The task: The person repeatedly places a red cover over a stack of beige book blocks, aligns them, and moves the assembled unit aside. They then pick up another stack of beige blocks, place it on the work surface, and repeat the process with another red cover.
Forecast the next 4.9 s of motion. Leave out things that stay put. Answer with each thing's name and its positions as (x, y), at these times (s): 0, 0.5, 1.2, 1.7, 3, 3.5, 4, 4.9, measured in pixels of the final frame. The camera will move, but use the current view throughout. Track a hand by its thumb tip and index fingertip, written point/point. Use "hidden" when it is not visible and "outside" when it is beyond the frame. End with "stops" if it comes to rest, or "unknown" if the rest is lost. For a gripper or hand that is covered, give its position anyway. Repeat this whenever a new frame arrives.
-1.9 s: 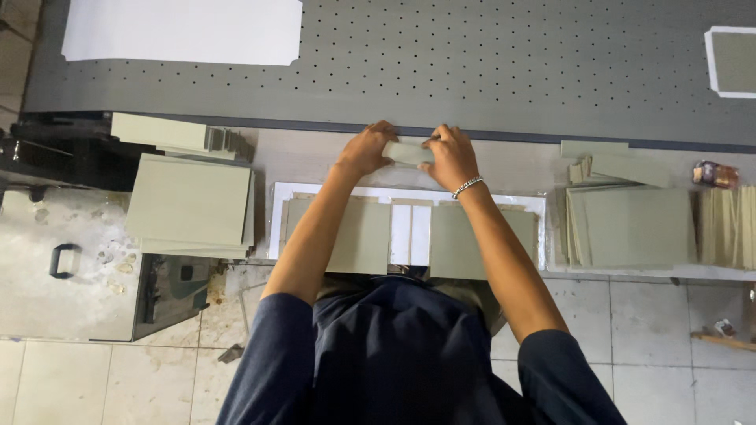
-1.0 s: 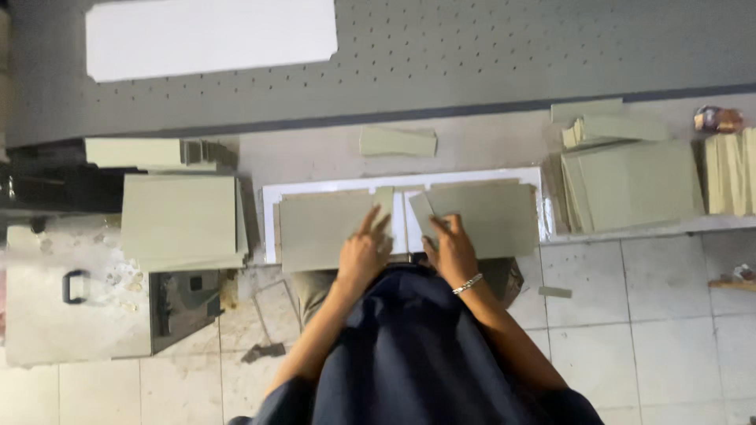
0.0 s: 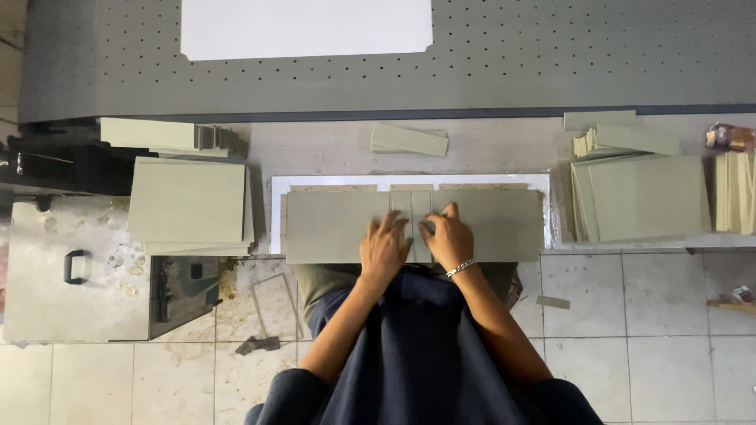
red cover sheet with white back: (307, 27) (307, 27) (307, 27) outside (434, 250) (439, 234) (429, 232) (378, 231)
left hand: (410, 241)/(407, 218) (405, 233)/(406, 209) (382, 224)/(382, 190) (388, 221)/(394, 185) (286, 237)/(293, 225) (278, 220)/(290, 201) (267, 219)/(280, 201) (276, 224)/(286, 196)
right hand: (421, 229)/(427, 219) (422, 221)/(418, 199) (492, 132)/(515, 104) (515, 62)/(522, 13) (546, 216)/(541, 198) (540, 217)/(540, 202) (537, 216)/(537, 203) (535, 213)/(539, 201)

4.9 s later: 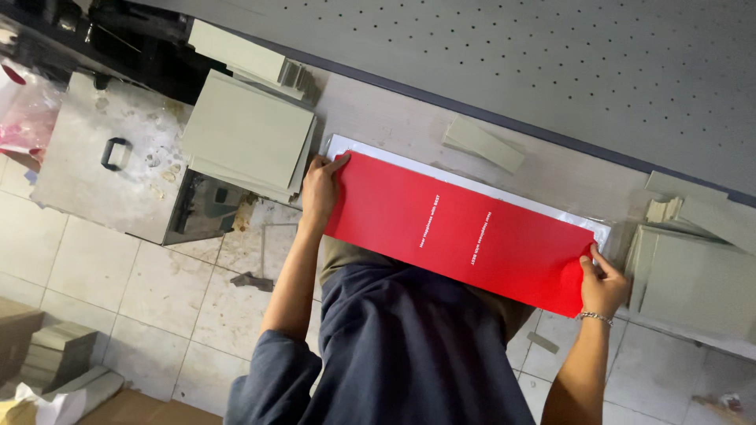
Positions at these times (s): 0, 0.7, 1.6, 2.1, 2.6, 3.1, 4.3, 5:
red cover sheet with white back: (458, 231) (465, 227) (477, 232) (481, 239) (482, 242) (585, 151) outside outside
narrow beige spine strip: hidden hidden hidden hidden hidden (565, 173) outside outside
narrow beige spine strip: hidden hidden hidden hidden hidden (588, 181) outside outside
beige cardboard panel: hidden hidden hidden hidden hidden (469, 144) outside outside
beige cardboard panel: hidden hidden hidden hidden hidden (672, 216) outside outside
left hand: (328, 179)/(348, 155) (365, 178)/(356, 154) (430, 200)/(417, 176) (392, 180)/(378, 150) (431, 253)/(462, 254) (358, 114)/(354, 99) (394, 204)/(393, 195) (397, 206)/(396, 194)
right hand: (586, 258)/(595, 248) (602, 246)/(619, 251) (551, 240)/(584, 222) (444, 218)/(469, 198) (483, 275)/(470, 246) (663, 214)/(676, 219) (606, 241)/(605, 240) (648, 336)/(612, 309)

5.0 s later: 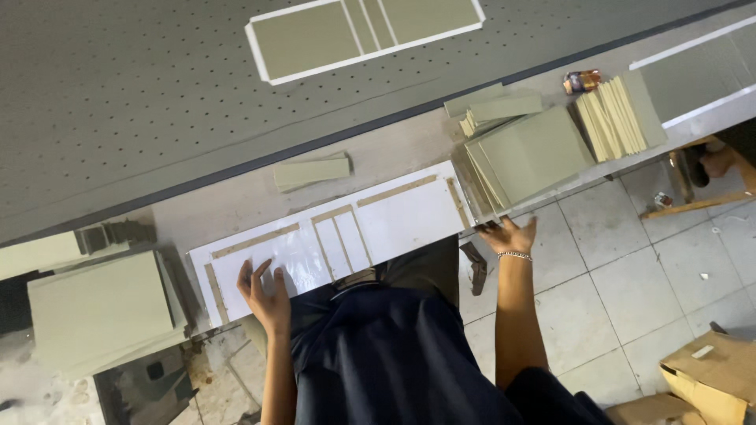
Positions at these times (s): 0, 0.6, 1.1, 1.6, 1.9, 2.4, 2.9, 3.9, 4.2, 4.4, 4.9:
beige cardboard panel: (534, 156) (535, 161) (429, 228) (413, 229) (415, 225) stops
beige cardboard panel: (100, 307) (100, 307) (100, 306) (105, 308) (103, 309) (110, 331) (261, 290) (254, 279) stops
narrow beige spine strip: hidden hidden hidden hidden hidden hidden hidden (304, 169) (312, 166) (311, 171) (304, 226)
narrow beige spine strip: hidden hidden hidden hidden hidden hidden hidden (312, 164) (321, 160) (345, 155) (358, 227)
left hand: (279, 272)/(269, 265) (251, 282)/(242, 268) (169, 331)/(147, 318) (182, 327)/(153, 316) (191, 334)/(145, 310) (181, 325)/(180, 297) (314, 302)/(319, 280) (303, 188)/(290, 156) (302, 183)/(296, 160) (297, 180)/(296, 158) (319, 250)/(314, 222)
right hand: (534, 217)/(505, 216) (520, 221)/(519, 178) (428, 254)/(404, 249) (406, 261)/(384, 252) (406, 260)/(381, 250) (395, 275)/(381, 250) (387, 279)/(377, 250) (332, 177)/(319, 156) (346, 171)/(334, 150) (368, 172)/(361, 148) (365, 253)/(366, 226)

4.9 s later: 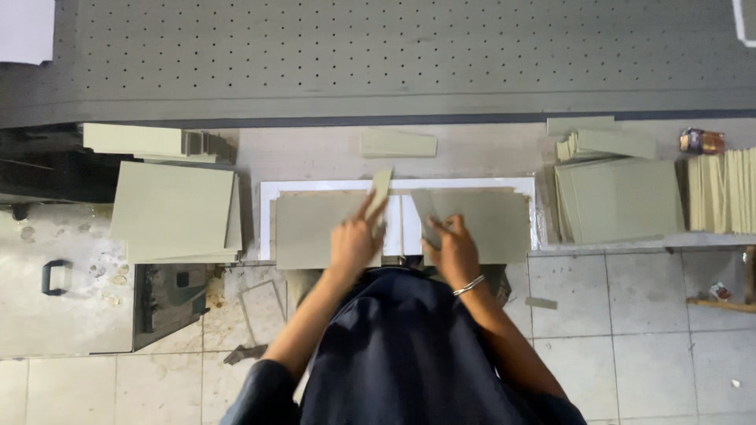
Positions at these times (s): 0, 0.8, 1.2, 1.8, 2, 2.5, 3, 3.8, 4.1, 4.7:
red cover sheet with white back: (26, 31) (26, 31) (26, 31) (26, 31) (26, 31) (26, 31) (26, 31) outside outside (537, 130)
narrow beige spine strip: (379, 196) (389, 222) (390, 221) (389, 231) stops
narrow beige spine strip: (425, 214) (411, 222) (412, 221) (410, 231) stops
left hand: (383, 223)/(387, 195) (398, 249)/(396, 226) (392, 247)/(397, 226) (395, 243)/(390, 207) (388, 224)/(390, 207) (361, 214)/(365, 201) (336, 210)/(304, 184) (318, 207)/(316, 200) (297, 117)/(233, 82) (255, 168)/(234, 150)
right hand: (422, 242)/(431, 216) (407, 248)/(413, 227) (407, 248)/(411, 225) (411, 227)/(412, 200) (411, 223)/(415, 197) (441, 216)/(491, 177) (386, 109)/(387, 87) (310, 57)/(283, 42) (293, 54)/(279, 55) outside

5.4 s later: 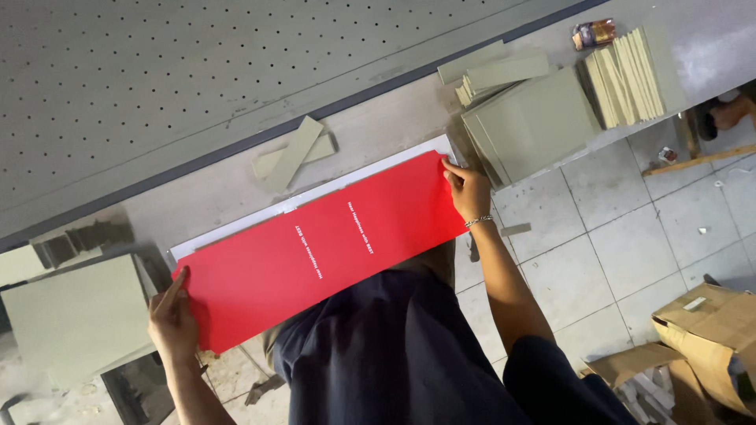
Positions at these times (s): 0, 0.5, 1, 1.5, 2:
red cover sheet with white back: (331, 243) (331, 242) (327, 243) (314, 247) (313, 249)
left hand: (180, 296)/(182, 273) (183, 304)/(187, 269) (199, 291)/(194, 259) (199, 291)/(196, 255) (211, 279)/(198, 257)

